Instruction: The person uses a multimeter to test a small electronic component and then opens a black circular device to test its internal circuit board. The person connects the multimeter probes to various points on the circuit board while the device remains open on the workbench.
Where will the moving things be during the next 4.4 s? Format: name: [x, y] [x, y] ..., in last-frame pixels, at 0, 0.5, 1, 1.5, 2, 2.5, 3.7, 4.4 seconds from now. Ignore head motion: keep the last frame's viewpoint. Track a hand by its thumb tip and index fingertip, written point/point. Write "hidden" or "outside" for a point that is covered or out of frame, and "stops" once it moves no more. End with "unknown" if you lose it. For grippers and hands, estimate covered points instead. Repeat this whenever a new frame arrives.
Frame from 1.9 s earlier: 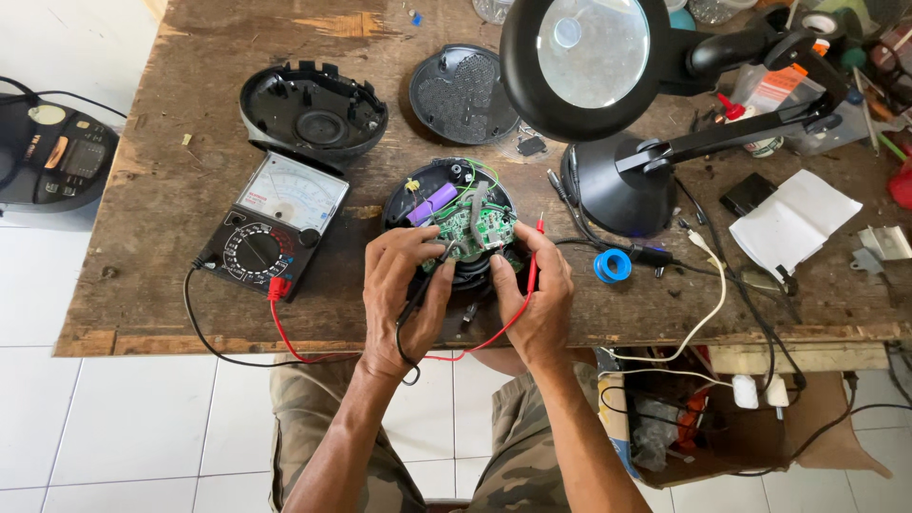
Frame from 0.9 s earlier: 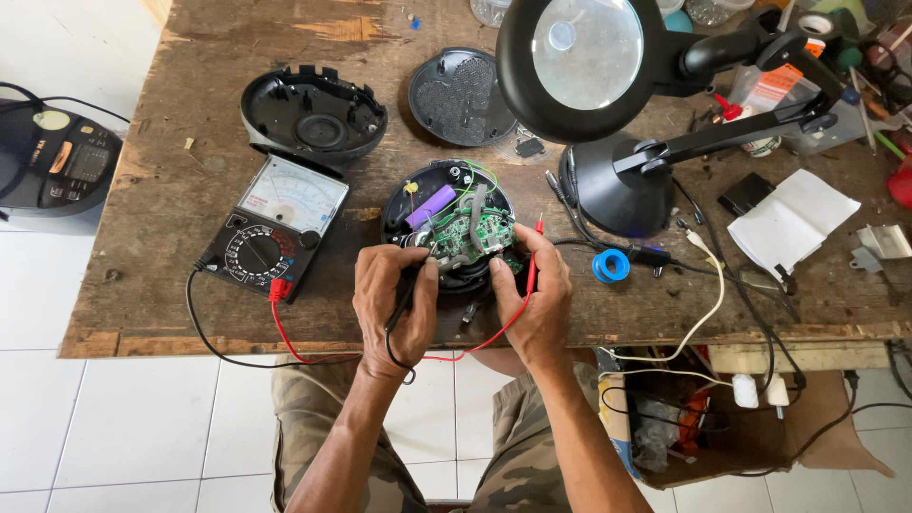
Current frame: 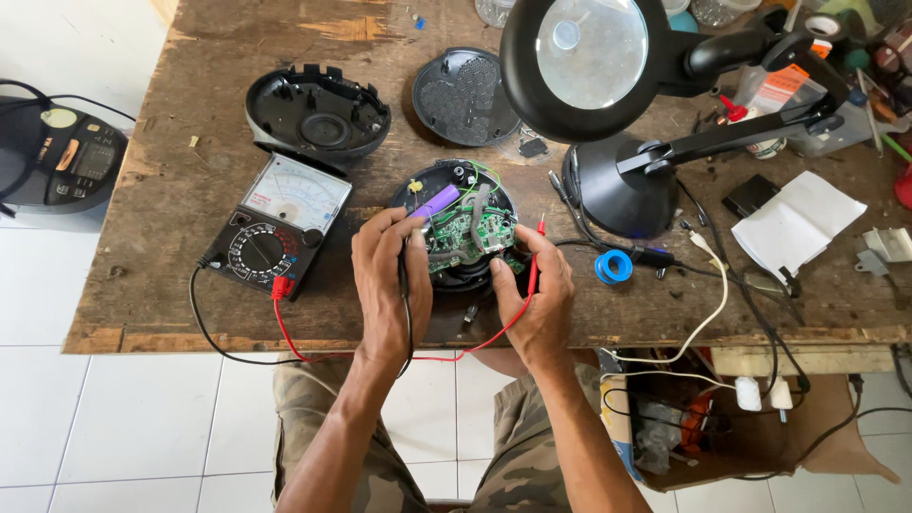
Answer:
red multimeter probe: [536, 258] [536, 256] [535, 260] [537, 257] [538, 257] [539, 258] [547, 274] [537, 287]
black multimeter probe: [403, 274] [394, 247] [406, 258] [360, 297] [433, 308] [474, 293] [481, 300] [484, 301]
left hand: [413, 240]/[418, 230] [429, 227]/[422, 225] [443, 235]/[436, 237] [363, 251]/[360, 240] [449, 287]/[451, 252] [504, 286]/[500, 263] [506, 301]/[502, 281] [505, 298]/[502, 281]
right hand: [499, 269]/[521, 236] [499, 269]/[521, 236] [501, 270]/[522, 238] [500, 269]/[521, 238] [499, 268]/[522, 238] [495, 276]/[522, 239] [538, 277]/[535, 252] [525, 286]/[521, 277]

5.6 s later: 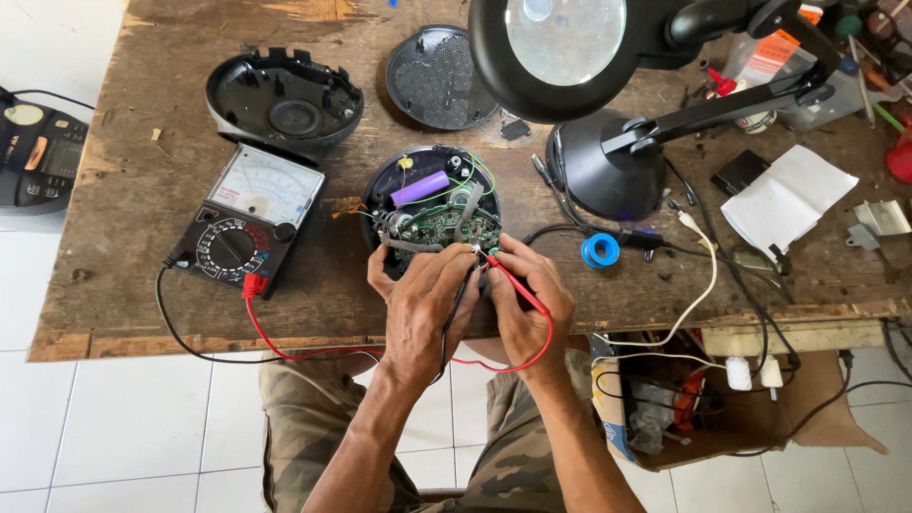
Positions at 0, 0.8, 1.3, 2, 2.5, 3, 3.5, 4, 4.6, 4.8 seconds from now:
green circuit board: [447, 227] [447, 228] [447, 226] [447, 228] [446, 231] [445, 227] [445, 223] [447, 207] stops
red multimeter probe: [513, 281] [517, 273] [519, 270] [522, 269] [520, 272] [531, 262] [524, 278] [525, 232] stops
black multimeter probe: [462, 291] [462, 290] [461, 288] [462, 290] [465, 292] [465, 288] [444, 292] [433, 275] [424, 267] [426, 269]
left hand: [482, 287]/[479, 270] [479, 287]/[478, 271] [479, 288]/[478, 270] [479, 287]/[478, 269] [481, 283]/[479, 269] [483, 292]/[479, 273] [471, 286]/[461, 270] [464, 261]/[457, 250] [458, 255]/[452, 240] [457, 257]/[451, 242]
right hand: [493, 276]/[496, 264] [496, 266]/[495, 261] [493, 262]/[491, 258] [497, 263]/[495, 260] [494, 264]/[492, 262] [512, 256]/[504, 247] [496, 269]/[500, 242] [499, 225]/[497, 217] [493, 209]/[493, 206] [493, 216]/[493, 211]

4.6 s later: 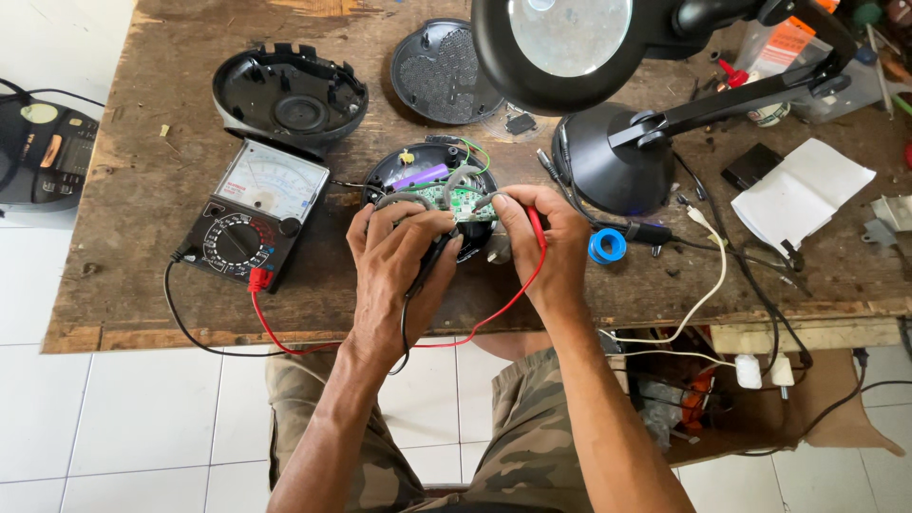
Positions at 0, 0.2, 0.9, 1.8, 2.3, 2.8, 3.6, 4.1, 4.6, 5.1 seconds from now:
green circuit board: [453, 204] [454, 204] [450, 215] [450, 226] [453, 254] [454, 254] [453, 256] [442, 255] stops
red multimeter probe: [536, 225] [535, 230] [551, 245] [533, 252] [517, 265] [512, 265] [520, 282] [505, 293] [512, 286] [510, 285]
black multimeter probe: [429, 262] [431, 264] [394, 285] [375, 279] [406, 289] [442, 299] [447, 300] [458, 306] [453, 301] [453, 299]
left hand: [463, 250]/[457, 235] [462, 253]/[456, 237] [419, 258]/[407, 228] [418, 241]/[417, 236] [434, 265]/[439, 231] [476, 289]/[469, 274] [483, 290]/[474, 273] [485, 297]/[470, 283] [482, 294]/[473, 276] [482, 293]/[473, 273]
right hand: [499, 204]/[499, 202] [499, 211]/[499, 206] [518, 232]/[518, 219] [505, 232]/[497, 218] [488, 254]/[490, 232] [491, 261]/[497, 229] [507, 285]/[514, 272] [494, 293]/[498, 281] [500, 289]/[502, 279] [499, 285]/[500, 274]

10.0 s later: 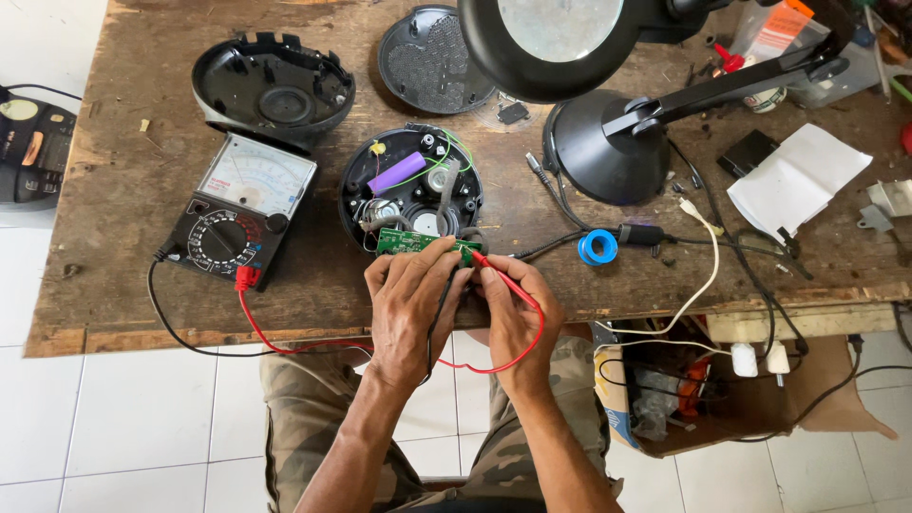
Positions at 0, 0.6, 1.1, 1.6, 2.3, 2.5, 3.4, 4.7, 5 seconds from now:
red multimeter probe: [500, 275] [500, 274] [501, 275] [499, 274] [625, 262] [676, 228] [681, 261] [505, 271] [504, 271]
right hand: [489, 275]/[490, 267] [487, 276]/[489, 266] [484, 274]/[485, 264] [485, 276]/[487, 265] [598, 267]/[590, 244] [640, 258]/[651, 230] [669, 255]/[675, 225] [484, 269]/[484, 261] [483, 268]/[484, 261]

